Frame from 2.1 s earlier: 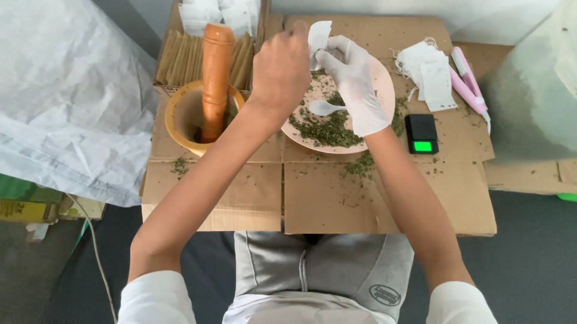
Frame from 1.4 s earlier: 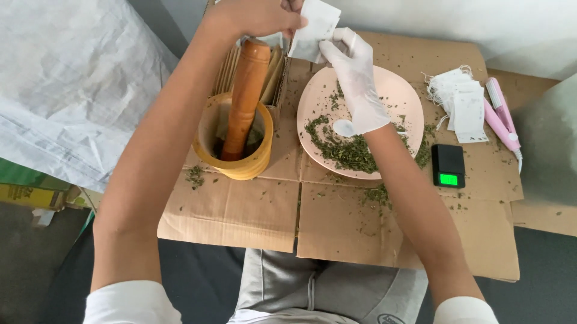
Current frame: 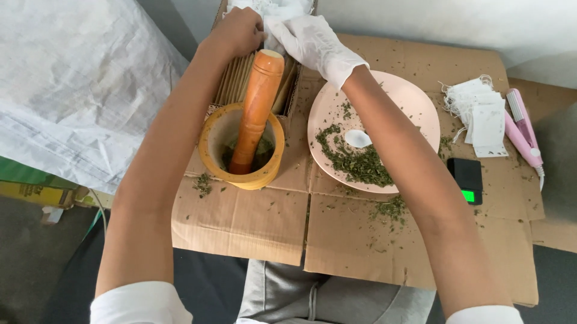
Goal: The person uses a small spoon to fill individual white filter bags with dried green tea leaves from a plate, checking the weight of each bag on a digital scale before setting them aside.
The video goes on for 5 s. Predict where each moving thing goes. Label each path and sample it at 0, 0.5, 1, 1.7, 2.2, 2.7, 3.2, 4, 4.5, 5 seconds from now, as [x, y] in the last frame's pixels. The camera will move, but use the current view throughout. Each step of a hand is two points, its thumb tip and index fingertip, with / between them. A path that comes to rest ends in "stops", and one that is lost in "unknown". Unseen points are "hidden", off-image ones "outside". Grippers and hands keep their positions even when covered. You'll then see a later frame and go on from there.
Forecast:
white drawstring filter bag: [488, 125] [488, 125] [488, 125] [488, 125] [488, 125] [488, 125] [488, 125] [488, 138] [485, 135] [513, 128]
left hand: [265, 34]/[246, 39] [262, 45]/[259, 54] [264, 46]/[251, 53] [266, 34]/[261, 40] [265, 24]/[260, 31] [254, 5]/[254, 18] [386, 33]/[391, 35] [472, 127]/[502, 112] [463, 126]/[493, 111] [506, 133]/[512, 91]
right hand: [270, 21]/[288, 54] [260, 39]/[288, 55] [271, 23]/[286, 40] [293, 2]/[287, 39] [328, 2]/[309, 24] [360, 17]/[344, 46] [389, 62]/[383, 59] [510, 130]/[511, 132] [505, 137]/[512, 134] [554, 138]/[554, 136]

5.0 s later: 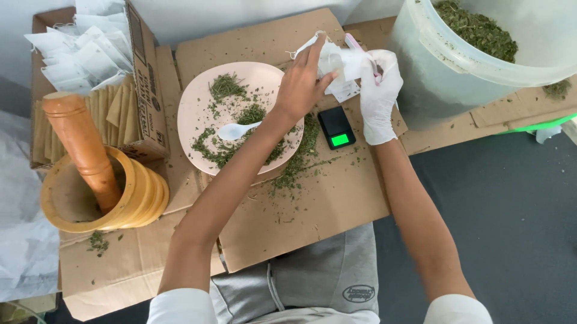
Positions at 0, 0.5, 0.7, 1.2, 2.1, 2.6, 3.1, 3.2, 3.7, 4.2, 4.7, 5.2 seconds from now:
white drawstring filter bag: [343, 65] [298, 90] [271, 106] [241, 111] [238, 125] [244, 108] [238, 118] [237, 121] [244, 97] [246, 112] [244, 128] [250, 102]
left hand: [339, 71]/[323, 35] [289, 88]/[283, 102] [266, 108]/[261, 115] [238, 114]/[231, 120] [237, 106]/[241, 117] [244, 116]/[248, 115] [237, 111]/[244, 112] [238, 111]/[247, 113] [242, 114]/[247, 115] [232, 110]/[246, 110] [237, 105]/[242, 111] [248, 118]/[251, 114]
right hand: [366, 61]/[365, 59] [317, 87]/[320, 77] [297, 101]/[306, 84] [254, 110]/[244, 107] [237, 138]/[255, 129] [257, 109]/[258, 114] [251, 116]/[247, 119] [244, 126]/[239, 120] [257, 112]/[246, 102] [249, 107]/[237, 99] [246, 128]/[237, 113] [252, 114]/[254, 96]

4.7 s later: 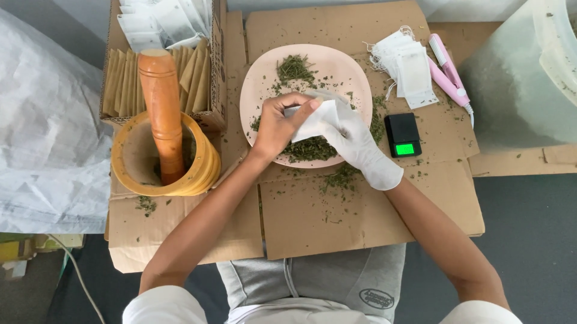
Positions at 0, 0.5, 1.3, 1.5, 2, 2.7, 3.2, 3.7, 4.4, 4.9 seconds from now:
white drawstring filter bag: [316, 121] [328, 93] [314, 107] [314, 104] [313, 107] [297, 94] [288, 86] stops
small white plastic spoon: hidden hidden hidden hidden hidden [314, 115] [336, 84] [321, 117] [333, 104] [351, 91]
left hand: [320, 96]/[322, 102] [324, 110]/[326, 107] [308, 93]/[312, 102] [306, 89]/[310, 97] [322, 122]/[320, 87] [304, 102]/[300, 77] [300, 91]/[287, 69] [299, 91]/[284, 63] stops
right hand: [318, 120]/[311, 103] [330, 108]/[332, 87] [328, 111]/[324, 89] [329, 105]/[327, 104] [324, 109]/[328, 111] [329, 113]/[327, 109] [359, 87]/[353, 87] [341, 106]/[334, 104] [351, 105]/[354, 94] [385, 74]/[372, 77]

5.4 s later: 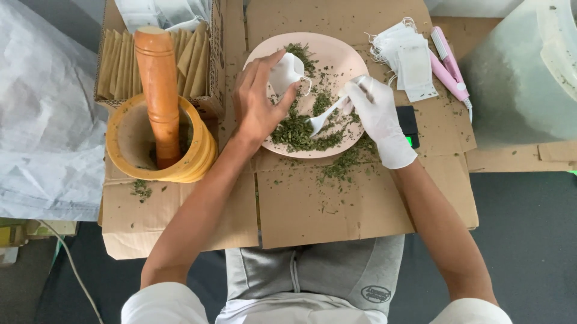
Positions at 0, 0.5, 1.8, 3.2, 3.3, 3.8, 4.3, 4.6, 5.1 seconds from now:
white drawstring filter bag: [286, 73] [286, 74] [288, 74] [290, 77] [293, 81] [297, 89] [293, 79] [273, 67] [263, 62]
small white plastic spoon: [330, 110] [335, 85] [318, 92] [336, 96] [347, 90] [350, 80] [324, 89] [326, 87] [318, 88]
left hand: [297, 80]/[283, 53] [296, 81]/[282, 52] [297, 83]/[283, 51] [301, 90]/[287, 53] [303, 95]/[293, 60] [308, 105]/[304, 70] [300, 93]/[292, 62] [287, 74]/[265, 49] [275, 67]/[256, 49]
right hand: [348, 89]/[341, 98] [365, 73]/[351, 78] [343, 91]/[331, 92] [369, 74]/[358, 87] [386, 67]/[370, 79] [398, 68]/[379, 81] [340, 103]/[337, 100] [363, 92]/[350, 94] [347, 89]/[337, 89]

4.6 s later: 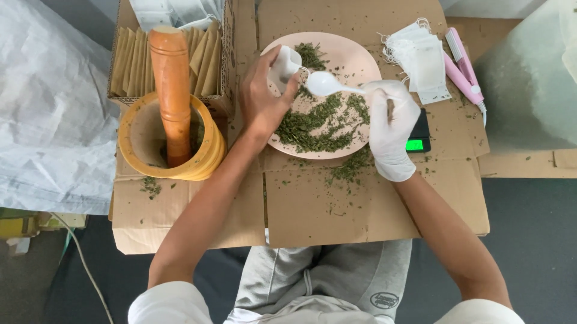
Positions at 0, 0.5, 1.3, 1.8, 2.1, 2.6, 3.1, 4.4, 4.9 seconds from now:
white drawstring filter bag: [285, 66] [275, 61] [281, 61] [282, 63] [281, 63] [282, 63] [283, 64] [304, 79] [283, 63]
small white plastic spoon: [338, 87] [330, 89] [340, 89] [321, 116] [357, 112] [325, 95] [322, 114] [338, 84] [318, 126]
left hand: [298, 74]/[277, 48] [287, 66]/[269, 47] [292, 69]/[275, 49] [294, 69]/[275, 49] [293, 69]/[276, 49] [295, 68]/[276, 49] [297, 70]/[277, 49] [311, 95]/[299, 61] [298, 71]/[273, 45]
right hand: [376, 93]/[362, 95] [360, 90]/[349, 89] [376, 85]/[362, 87] [349, 103]/[340, 108] [381, 83]/[376, 86] [352, 93]/[345, 91] [350, 100]/[339, 106] [367, 95]/[356, 98] [342, 112]/[336, 116]

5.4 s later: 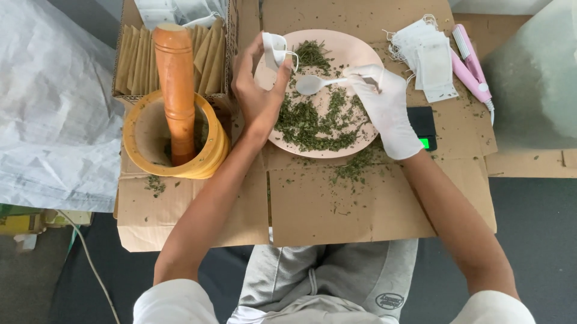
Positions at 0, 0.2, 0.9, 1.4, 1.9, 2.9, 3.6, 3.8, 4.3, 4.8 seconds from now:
white drawstring filter bag: [274, 50] [271, 49] [271, 49] [272, 50] [274, 50] [294, 59] [286, 55] [285, 54] [280, 51] [275, 47]
small white plastic spoon: [325, 82] [306, 79] [317, 69] [331, 85] [339, 87] [377, 113] [349, 129] [334, 143] [314, 133] [300, 125]
left hand: [290, 60]/[261, 36] [286, 60]/[257, 35] [286, 59]/[259, 35] [287, 59]/[262, 35] [288, 60]/[264, 36] [304, 72]/[285, 46] [297, 69]/[277, 42] [296, 68]/[275, 41] [292, 66]/[270, 38] [287, 58]/[262, 31]
right hand: [349, 79]/[347, 71] [329, 71]/[322, 67] [347, 64]/[337, 65] [364, 78]/[358, 72] [370, 79]/[363, 74] [402, 127]/[395, 121] [384, 146]/[374, 137] [369, 151]/[360, 145] [342, 152]/[333, 143] [327, 136]/[318, 130]

